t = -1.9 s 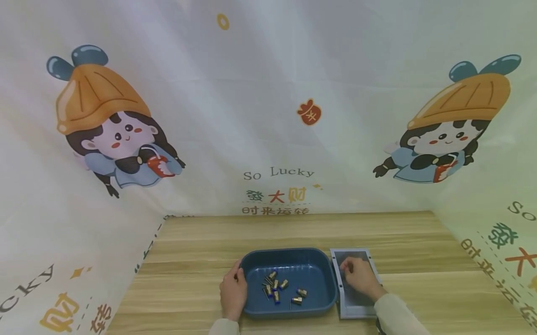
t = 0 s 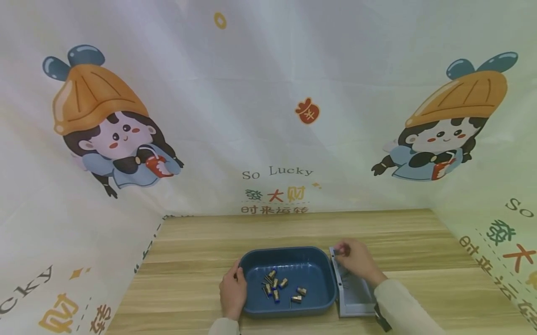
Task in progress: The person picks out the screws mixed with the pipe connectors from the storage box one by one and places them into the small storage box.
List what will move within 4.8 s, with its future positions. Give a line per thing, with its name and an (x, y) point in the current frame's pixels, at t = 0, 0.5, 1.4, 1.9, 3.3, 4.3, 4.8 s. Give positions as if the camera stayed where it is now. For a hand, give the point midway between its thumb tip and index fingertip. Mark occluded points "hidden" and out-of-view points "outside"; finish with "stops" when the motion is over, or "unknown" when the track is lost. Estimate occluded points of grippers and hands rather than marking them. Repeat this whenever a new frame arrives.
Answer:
right hand: (325, 248) (309, 253) (290, 265) (283, 275) (280, 289) stops

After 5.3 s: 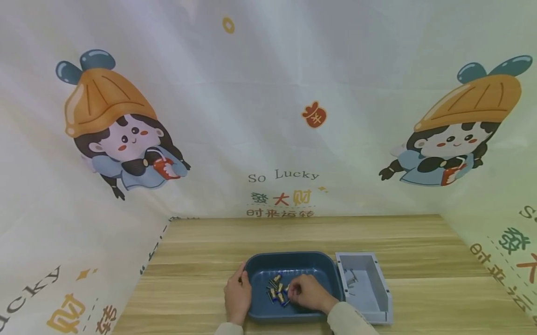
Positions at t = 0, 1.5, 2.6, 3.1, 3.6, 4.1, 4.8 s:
small dark metal screw: (290, 299) (318, 267) (353, 261) (350, 273) (350, 280) (350, 281) hidden
right hand: (284, 288) (310, 257) (342, 253) (337, 263) (337, 269) stops

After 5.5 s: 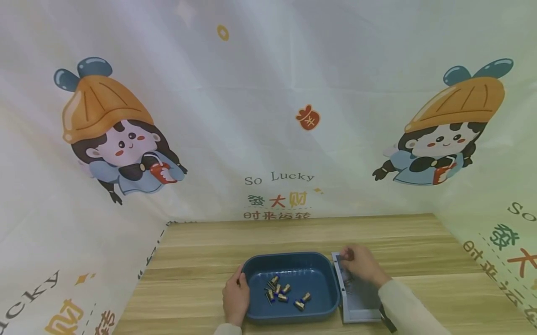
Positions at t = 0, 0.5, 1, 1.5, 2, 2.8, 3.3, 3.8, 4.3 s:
right hand: (330, 255) (315, 254) (301, 260) (290, 266) (276, 271) (266, 278) (267, 279) (266, 285) (268, 286)

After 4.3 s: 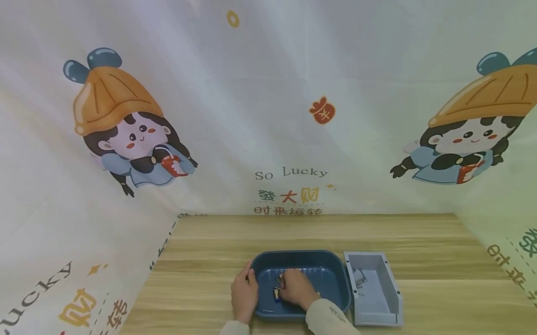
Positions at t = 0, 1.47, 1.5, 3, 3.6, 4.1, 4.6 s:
small dark metal screw: hidden (285, 281) (286, 280) (323, 262) (353, 258) (362, 267) (358, 273)
right hand: (277, 283) (282, 273) (283, 273) (319, 256) (341, 252) (350, 257) (348, 263)

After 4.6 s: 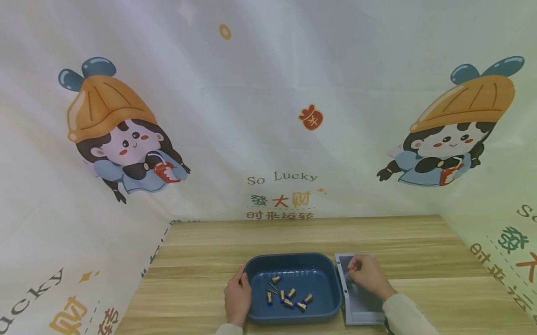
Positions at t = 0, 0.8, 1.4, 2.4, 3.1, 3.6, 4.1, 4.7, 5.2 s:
right hand: (339, 265) (335, 267) (330, 253) (288, 265) (259, 290) (252, 298) (253, 300) (256, 296) (258, 290)

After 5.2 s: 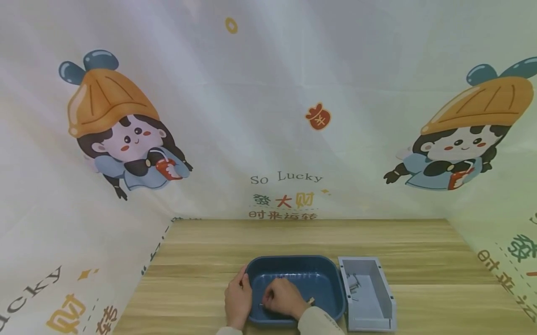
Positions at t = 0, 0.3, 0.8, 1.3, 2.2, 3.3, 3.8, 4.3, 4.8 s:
small dark metal screw: (263, 305) (266, 301) (271, 294) (283, 285) (315, 273) (351, 271) (351, 281) hidden hidden
right hand: (259, 292) (262, 290) (268, 285) (280, 277) (308, 267) (341, 265) (340, 269) (340, 269) (336, 262)

